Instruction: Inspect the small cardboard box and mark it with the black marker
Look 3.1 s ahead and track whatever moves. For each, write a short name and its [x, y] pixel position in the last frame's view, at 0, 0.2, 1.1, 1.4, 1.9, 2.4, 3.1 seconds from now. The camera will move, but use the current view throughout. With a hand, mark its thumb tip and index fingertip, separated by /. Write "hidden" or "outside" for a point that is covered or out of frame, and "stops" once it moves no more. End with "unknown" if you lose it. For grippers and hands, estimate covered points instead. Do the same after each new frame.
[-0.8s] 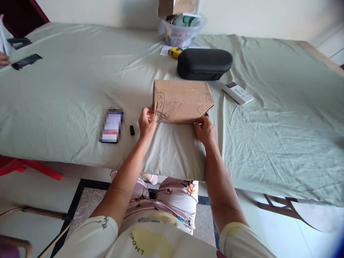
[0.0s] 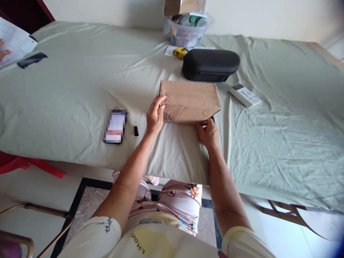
black marker: hidden hidden [213, 124] [226, 121] [178, 130] [172, 126] [242, 107]
left hand: [162, 106]/[165, 97] [162, 108]/[164, 98] [163, 110]/[164, 96] [165, 110]/[163, 96] [166, 111]/[160, 95] [163, 117]/[162, 102] [161, 117]/[162, 104]
right hand: [197, 126]/[201, 125] [197, 126]/[201, 125] [210, 127]/[212, 120] [228, 122]/[222, 116] [174, 134]/[170, 129] [168, 128]/[164, 123] [225, 112]/[232, 104]

